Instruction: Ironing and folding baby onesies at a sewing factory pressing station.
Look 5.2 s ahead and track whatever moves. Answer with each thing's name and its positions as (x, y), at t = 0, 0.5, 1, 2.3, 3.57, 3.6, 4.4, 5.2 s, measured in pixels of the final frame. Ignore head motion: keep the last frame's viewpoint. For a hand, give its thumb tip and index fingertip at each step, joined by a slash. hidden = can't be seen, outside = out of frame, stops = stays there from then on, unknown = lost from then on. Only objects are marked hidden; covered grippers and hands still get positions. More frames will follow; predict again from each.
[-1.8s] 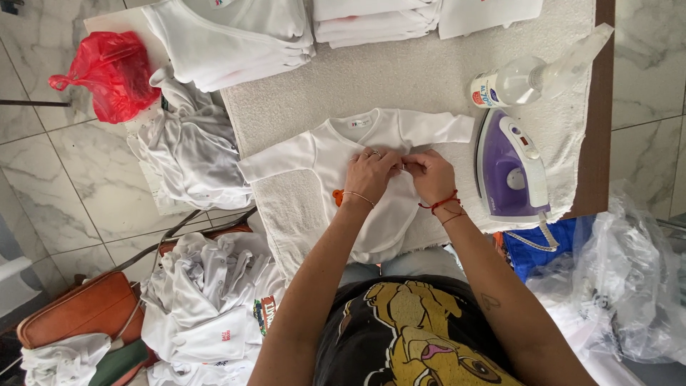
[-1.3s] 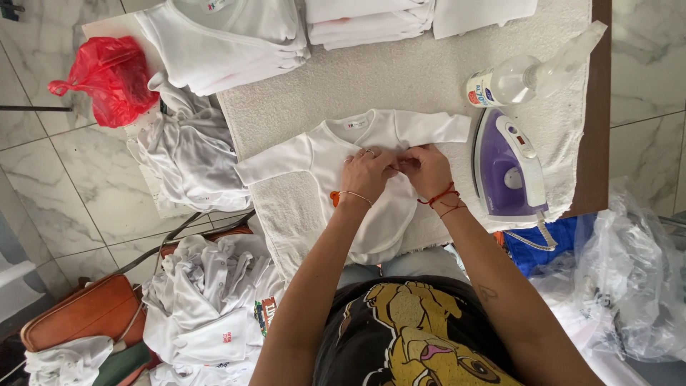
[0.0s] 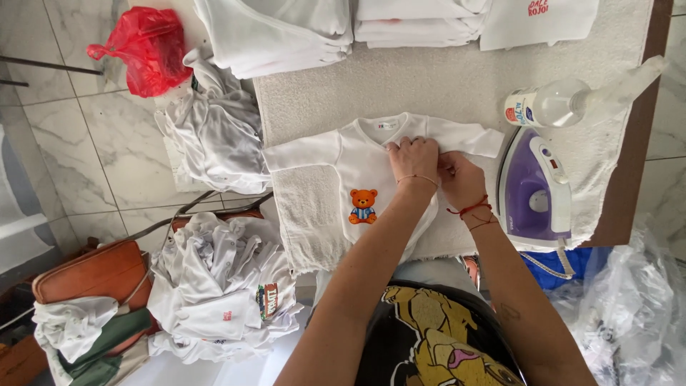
white onesie with teddy bear print: (386, 180) (382, 189) (376, 188) (376, 188) (367, 188) (365, 186) (365, 184) (370, 156)
purple and white iron: (535, 191) (530, 192) (348, 180) (275, 136) (476, 166) (466, 161) (538, 185) (538, 185)
left hand: (423, 154)/(430, 155) (326, 161)/(318, 146) (314, 226)/(306, 228) (305, 236)/(297, 242) (290, 164)/(291, 172) (290, 165)/(291, 172) (311, 157)/(309, 173) (356, 220)/(360, 215)
right hand: (440, 167)/(439, 162) (543, 191)/(568, 188) (323, 203)/(312, 171) (244, 153)/(225, 135) (461, 174)/(474, 145) (455, 171)/(467, 141) (440, 156)/(448, 138) (390, 247)/(389, 239)

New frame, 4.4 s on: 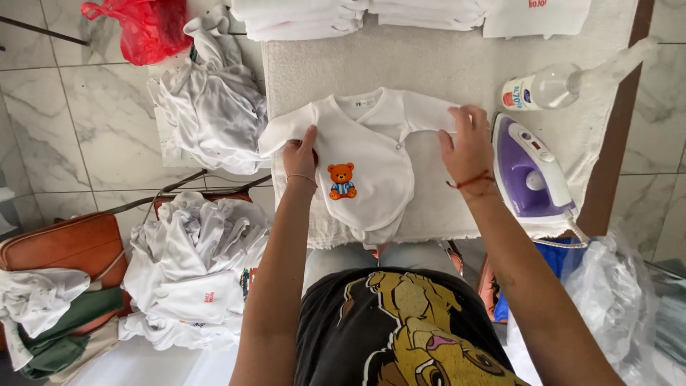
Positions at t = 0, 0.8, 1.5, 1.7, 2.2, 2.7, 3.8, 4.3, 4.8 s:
white onesie with teddy bear print: (364, 159) (371, 133) stops
left hand: (314, 128)/(309, 146) (354, 193)/(359, 188) (364, 194)/(377, 190) (356, 203)/(363, 199) (374, 196)/(374, 198) (361, 205)/(365, 209) (369, 207)/(358, 206) (363, 205)/(356, 206) (362, 205)/(351, 204)
right hand: (441, 131)/(451, 112) (387, 220)/(387, 212) (387, 199)/(387, 204) (379, 215)/(385, 204) (389, 207)/(389, 208) (386, 203)/(387, 203) (385, 195)/(385, 186) (374, 201)/(374, 198) (376, 198)/(377, 194)

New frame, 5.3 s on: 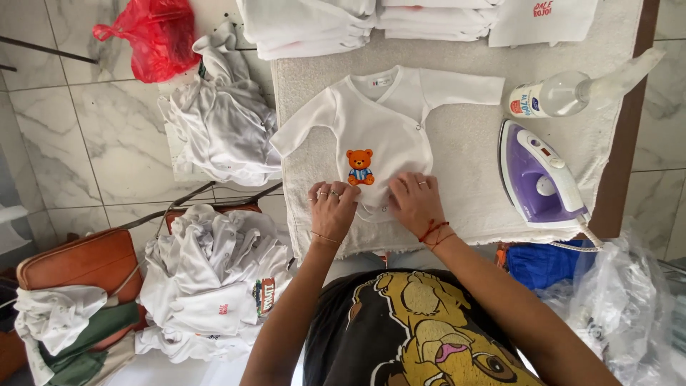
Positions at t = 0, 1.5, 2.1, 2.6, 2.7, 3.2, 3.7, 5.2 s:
white onesie with teddy bear print: (383, 142) (375, 168) (374, 155) (374, 153) (373, 155) (371, 151) (373, 155) (373, 177)
left hand: (350, 193)/(357, 192) (356, 237)/(360, 222) (366, 200)/(361, 193) (392, 225)/(389, 192) (392, 233)/(392, 202) (374, 240)/(382, 211) (338, 130)/(320, 118) (350, 185)/(362, 184)
right hand: (389, 195)/(394, 188) (475, 203)/(471, 204) (380, 206)/(374, 192) (416, 201)/(420, 187) (409, 205)/(418, 198) (400, 180)/(397, 185) (382, 116)/(390, 100) (409, 173)/(396, 171)

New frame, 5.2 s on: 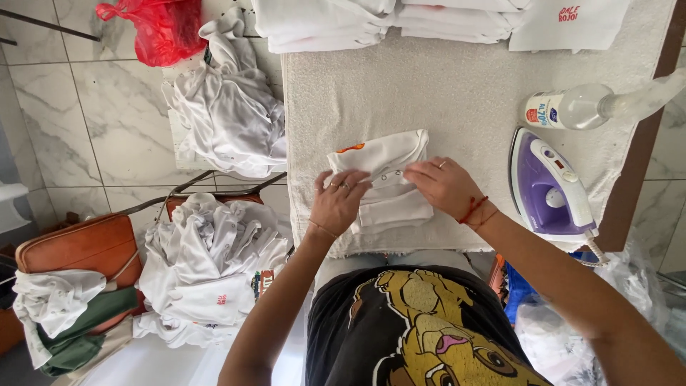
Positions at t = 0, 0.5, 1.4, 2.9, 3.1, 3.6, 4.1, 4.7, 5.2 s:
white onesie with teddy bear print: (382, 180) (388, 181) (382, 181) (376, 156) (347, 48) outside stops
white long-sleeved wrap onesie: hidden hidden hidden hidden hidden hidden (231, 141) (241, 199) (400, 294)
left hand: (357, 187)/(370, 187) (345, 175)/(347, 177) (361, 230)/(368, 222) (356, 161)/(336, 164) (273, 53)/(260, 62) (233, 93)/(233, 91) (214, 157)/(216, 162) (295, 254)/(293, 249) (340, 292)/(329, 293)
right hand: (418, 178)/(405, 176) (418, 164)/(416, 168) (423, 220)/(409, 210) (393, 154)/(411, 141) (390, 22)/outside (368, 6)/outside (312, 201)/(312, 199) (283, 232)/(267, 223) (492, 327)/(501, 311)

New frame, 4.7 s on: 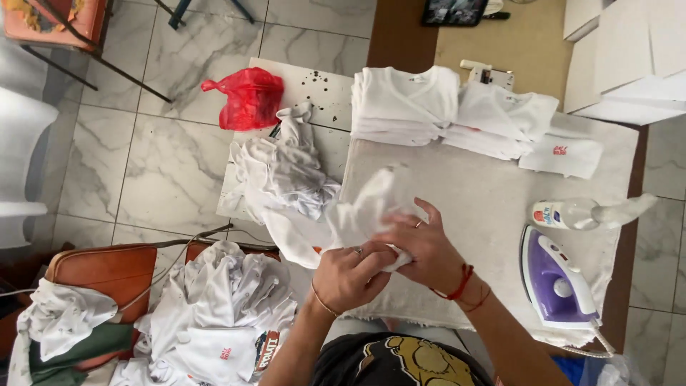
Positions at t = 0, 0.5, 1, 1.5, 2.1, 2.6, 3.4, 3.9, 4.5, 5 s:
purple and white iron: (557, 279) (557, 279) (557, 279) (557, 279) (557, 302) (445, 291) (453, 240) (446, 240) (449, 227) (419, 226)
white long-sleeved wrap onesie: (354, 220) (454, 327) (440, 244) (437, 243) (446, 243) (440, 236) (435, 233) (427, 231) (429, 233) (439, 231)
left hand: (387, 269)/(390, 262) (406, 319)/(398, 316) (409, 226)/(413, 211) (454, 315)/(446, 305) (392, 226)/(379, 196) (400, 210)/(405, 185) (432, 203)/(425, 181) (406, 186)/(397, 180) (416, 187)/(404, 190) (407, 187)/(396, 184)
right hand: (378, 251)/(371, 240) (538, 369)/(544, 356) (499, 232)/(506, 230) (538, 260)/(542, 260) (579, 288)/(587, 282) (467, 282)/(484, 273) (471, 230)/(484, 216) (459, 227)/(473, 215) (462, 214)/(476, 202) (426, 218)/(434, 197)

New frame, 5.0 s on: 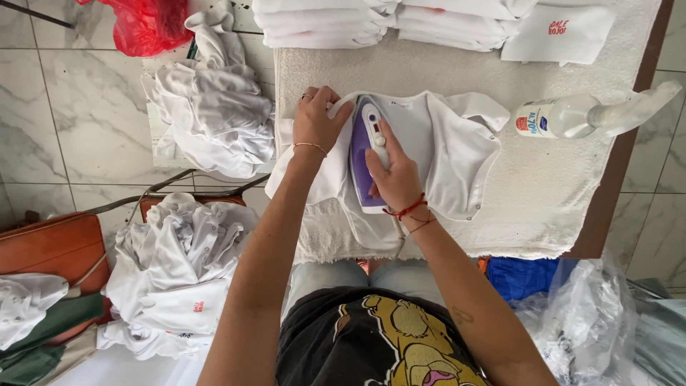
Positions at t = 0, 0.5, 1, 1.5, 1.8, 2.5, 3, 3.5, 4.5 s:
purple and white iron: (371, 155) (395, 173) (390, 189) (371, 245) (375, 250) (406, 222) (383, 233) (420, 222) (379, 202)
white long-sleeved wrap onesie: (394, 161) (373, 172) (380, 174) (390, 162) stops
left hand: (351, 107)/(336, 105) (372, 245)/(357, 234) (368, 248)/(363, 255) (319, 263)/(328, 275) (314, 254)/(323, 264) (318, 242)/(325, 254) (416, 203)/(424, 195) (465, 163)/(465, 170) (313, 148)/(312, 142)
right hand: (369, 153)/(381, 120) (394, 175)/(391, 146) (387, 197)/(377, 168) (365, 258)/(359, 228) (372, 261)/(367, 231) (420, 219)/(439, 203) (392, 221)/(408, 199) (431, 219)/(450, 208) (370, 209)/(373, 169)

